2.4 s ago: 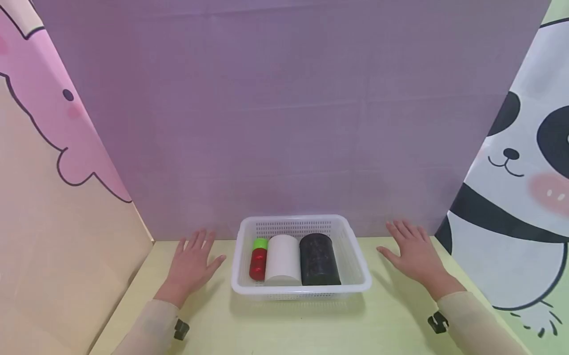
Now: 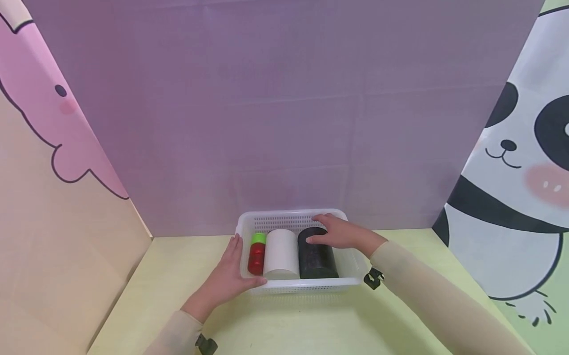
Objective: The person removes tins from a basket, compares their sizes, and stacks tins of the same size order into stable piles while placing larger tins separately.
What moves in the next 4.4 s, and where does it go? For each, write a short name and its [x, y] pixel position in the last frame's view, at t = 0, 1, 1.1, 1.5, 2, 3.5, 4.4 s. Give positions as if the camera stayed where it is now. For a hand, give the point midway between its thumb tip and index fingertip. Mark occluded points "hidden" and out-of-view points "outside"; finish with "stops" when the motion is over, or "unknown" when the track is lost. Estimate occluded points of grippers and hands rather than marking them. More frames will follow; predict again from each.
large black tin: [317, 254] [316, 254] [316, 254] [317, 253] [317, 253] [316, 251] [320, 242]
right hand: [321, 227] [317, 238] [318, 238] [320, 238] [321, 239] [322, 240] [328, 226]

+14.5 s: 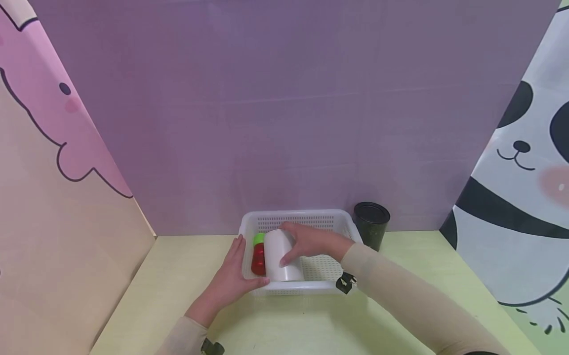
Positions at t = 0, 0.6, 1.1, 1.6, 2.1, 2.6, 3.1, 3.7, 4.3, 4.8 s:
large white tin: [282, 255] [281, 255] [280, 254] [282, 253] [289, 246] [303, 231] [327, 219] [361, 210] [404, 202] [417, 206]
right hand: [289, 245] [288, 239] [287, 236] [291, 236] [299, 229] [315, 219] [340, 212] [375, 206] [418, 201] [429, 203]

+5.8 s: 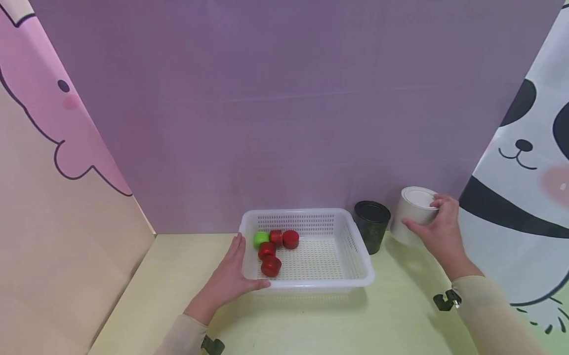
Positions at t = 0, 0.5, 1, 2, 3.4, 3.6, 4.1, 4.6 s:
large white tin: [414, 215] [407, 222] [405, 227] stops
right hand: [424, 212] [416, 218] [413, 223] [410, 226] [403, 216] [392, 210] [354, 212] [320, 226]

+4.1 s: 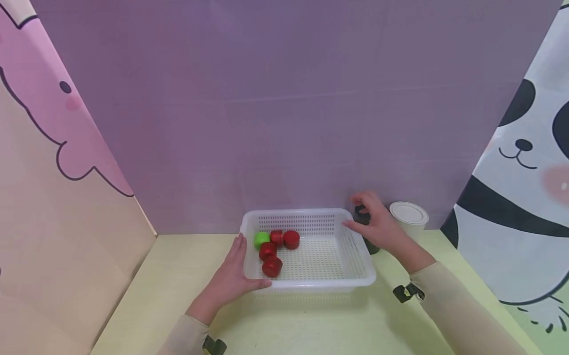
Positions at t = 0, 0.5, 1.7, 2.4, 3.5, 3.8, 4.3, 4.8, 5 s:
small red tin: [272, 266] [272, 266] [272, 266] [272, 266] [274, 268] [274, 267] [276, 259] [285, 251] [289, 246]
right hand: [355, 212] [321, 226] [287, 250] [283, 258] [285, 266] [286, 265] [288, 257] [292, 248] [298, 245]

